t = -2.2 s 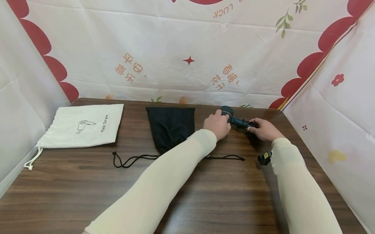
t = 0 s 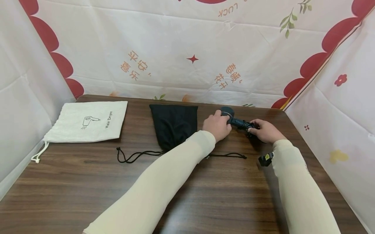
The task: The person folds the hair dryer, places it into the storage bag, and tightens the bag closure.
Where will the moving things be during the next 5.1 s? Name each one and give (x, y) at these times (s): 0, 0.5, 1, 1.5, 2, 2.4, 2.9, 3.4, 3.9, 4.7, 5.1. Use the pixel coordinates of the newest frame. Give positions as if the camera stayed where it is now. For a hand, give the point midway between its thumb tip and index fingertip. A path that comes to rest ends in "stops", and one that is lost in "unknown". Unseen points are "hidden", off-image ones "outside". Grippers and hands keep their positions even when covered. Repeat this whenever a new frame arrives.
right hand: (254, 127) (254, 127) (254, 128) (254, 129) (253, 129) (252, 130) (253, 130) (253, 130) (253, 131) (252, 133) (254, 135)

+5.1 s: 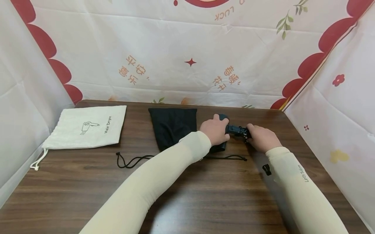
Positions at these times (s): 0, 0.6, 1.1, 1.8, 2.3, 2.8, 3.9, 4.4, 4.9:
dark teal folding hair dryer: (229, 129) (227, 129) (224, 127) (209, 124) (198, 125) (190, 125) (182, 128) stops
left hand: (234, 128) (232, 129) (232, 124) (218, 120) (205, 121) (196, 122) (188, 125) stops
right hand: (254, 137) (254, 137) (250, 134) (236, 130) (225, 130) (219, 131) (211, 134) stops

